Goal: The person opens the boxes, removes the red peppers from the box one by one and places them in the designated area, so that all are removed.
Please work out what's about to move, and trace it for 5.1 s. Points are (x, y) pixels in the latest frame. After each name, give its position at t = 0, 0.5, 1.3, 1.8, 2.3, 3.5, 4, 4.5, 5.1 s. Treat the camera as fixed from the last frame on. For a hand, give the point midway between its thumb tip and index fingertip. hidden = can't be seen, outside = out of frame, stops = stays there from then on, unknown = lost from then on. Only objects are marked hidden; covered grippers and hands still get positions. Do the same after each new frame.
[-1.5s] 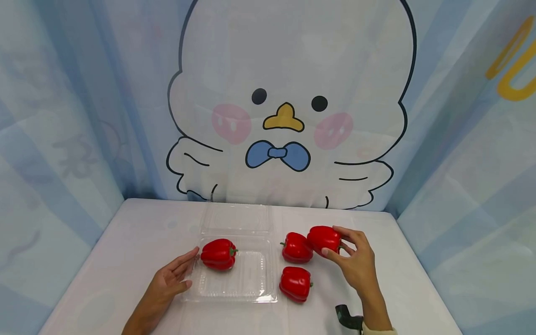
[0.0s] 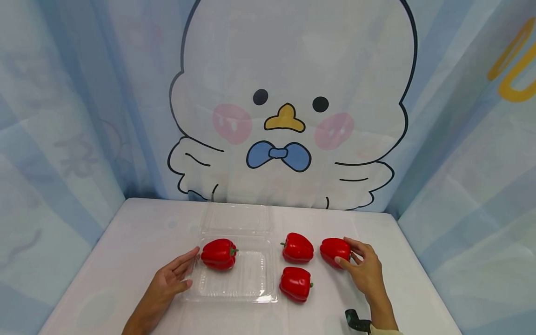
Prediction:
right hand: (342, 246) (344, 247) (347, 240) (337, 235) (322, 234) (286, 236) (269, 238) (255, 242) (241, 244)

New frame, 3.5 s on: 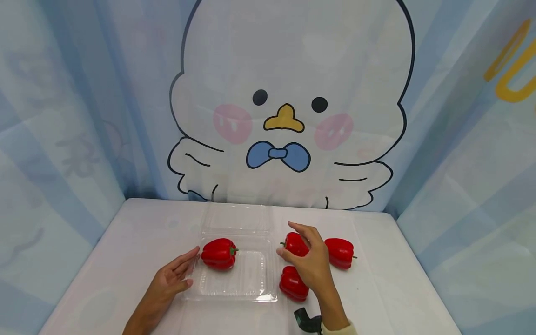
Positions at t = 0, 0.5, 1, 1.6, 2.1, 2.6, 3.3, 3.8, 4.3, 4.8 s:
right hand: (286, 236) (269, 238) (255, 242) (241, 244) (233, 244) (228, 245) (221, 248) (223, 246) (228, 243) (233, 241)

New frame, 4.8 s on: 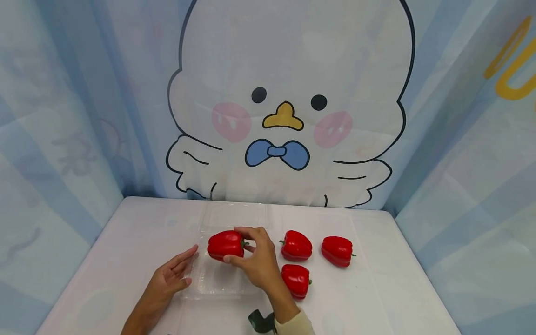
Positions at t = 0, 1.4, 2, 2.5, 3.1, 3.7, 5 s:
red bell pepper: (226, 246) (257, 246) (272, 250) (284, 254) (299, 254) (321, 260) (333, 269)
right hand: (232, 240) (263, 242) (279, 245) (293, 249) (306, 250) (328, 255) (340, 264)

